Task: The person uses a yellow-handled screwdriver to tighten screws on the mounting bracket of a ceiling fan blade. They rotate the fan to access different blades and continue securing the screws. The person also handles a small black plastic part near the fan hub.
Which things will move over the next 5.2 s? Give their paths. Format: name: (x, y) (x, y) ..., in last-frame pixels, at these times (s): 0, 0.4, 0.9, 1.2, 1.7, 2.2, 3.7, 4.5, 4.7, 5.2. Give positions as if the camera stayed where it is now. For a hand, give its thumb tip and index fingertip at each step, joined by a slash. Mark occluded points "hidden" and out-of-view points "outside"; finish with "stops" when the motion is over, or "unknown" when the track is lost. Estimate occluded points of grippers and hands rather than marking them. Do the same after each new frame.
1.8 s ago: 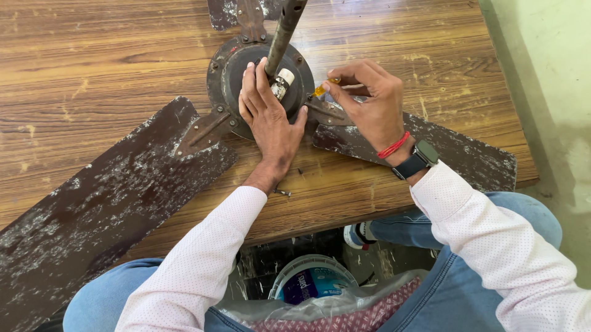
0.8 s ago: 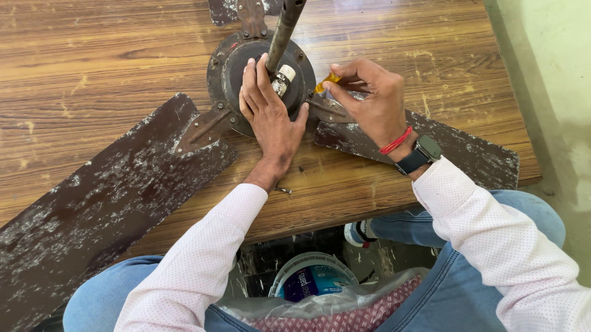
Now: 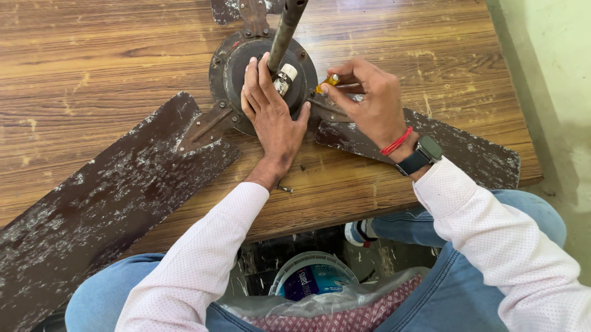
yellow-handled screwdriver: (325, 85) (324, 87) (332, 85) (363, 117) (361, 183) (367, 184) (335, 156) (345, 153) stops
metal bolt with nut: (285, 188) (285, 188) (285, 188) (285, 188) (285, 188) (285, 188) (285, 188) (285, 188) (292, 192) (311, 202)
left hand: (308, 104)/(262, 58) (308, 104)/(261, 59) (307, 105)/(259, 58) (305, 108)/(262, 54) (281, 134)/(241, 90) (225, 173)/(226, 171) (231, 166)/(226, 155) (282, 182)/(270, 168) (287, 183)/(273, 171) (284, 174)/(283, 165)
right hand: (325, 87)/(331, 73) (326, 86)/(335, 77) (338, 86)/(344, 71) (373, 105)/(374, 88) (354, 159)/(339, 165) (367, 154)/(359, 160) (336, 169)/(332, 142) (305, 201)/(307, 187) (295, 209)/(297, 194) (319, 203)/(315, 203)

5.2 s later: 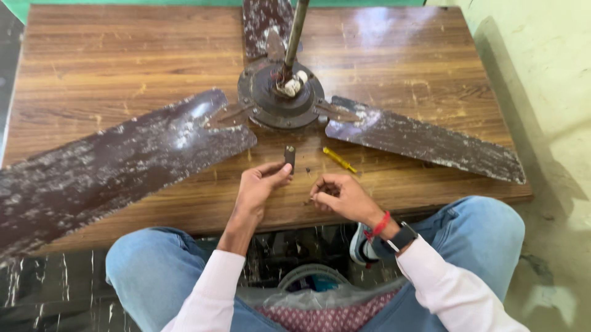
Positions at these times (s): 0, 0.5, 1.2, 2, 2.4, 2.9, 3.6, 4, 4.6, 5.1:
brown three-blade ceiling fan: (281, 93) (281, 93) (281, 93) (280, 87) (282, 79) stops
black U-shaped shackle clamp: (289, 158) (268, 66) outside outside outside outside outside outside (306, 2) (309, 9)
metal bolt with nut: (311, 199) (341, 92) (334, 16) (309, 63) (319, 58) (327, 27) (320, 37) (320, 43) (317, 50) (315, 56)
left hand: (289, 168)/(289, 164) (280, 88)/(274, 70) (294, 3)/outside outside outside (300, 11)/outside (295, 13)/outside (295, 16)/(293, 0) (296, 16)/(292, 3) (297, 34)/outside
right hand: (316, 196)/(314, 196) (353, 98)/(347, 88) (335, 3)/outside (309, 46)/(303, 39) (320, 30)/(317, 17) (331, 20)/outside (323, 31)/(329, 18) (317, 40)/(324, 27) (317, 42)/(316, 13) (314, 49)/(312, 23)

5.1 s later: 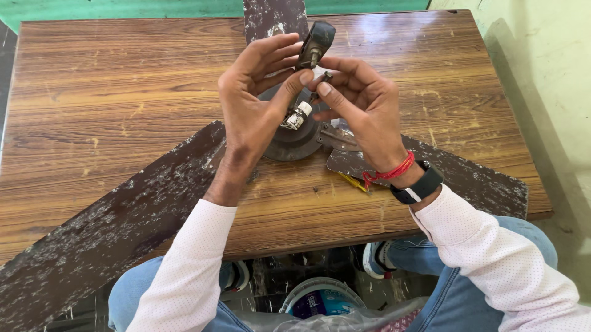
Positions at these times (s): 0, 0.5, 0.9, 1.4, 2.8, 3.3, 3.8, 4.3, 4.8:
brown three-blade ceiling fan: (292, 122) (282, 110) stops
metal bolt with nut: (320, 87) (330, 114) (326, 122) (322, 125) stops
left hand: (304, 75)/(289, 39) (316, 128)/(310, 101) (320, 130)/(319, 115) (316, 131)/(316, 117) (314, 129)/(313, 116) stops
right hand: (323, 89)/(320, 61) (337, 116)/(334, 103) (335, 126)/(333, 114) (337, 125)/(329, 118) (333, 130)/(326, 120) stops

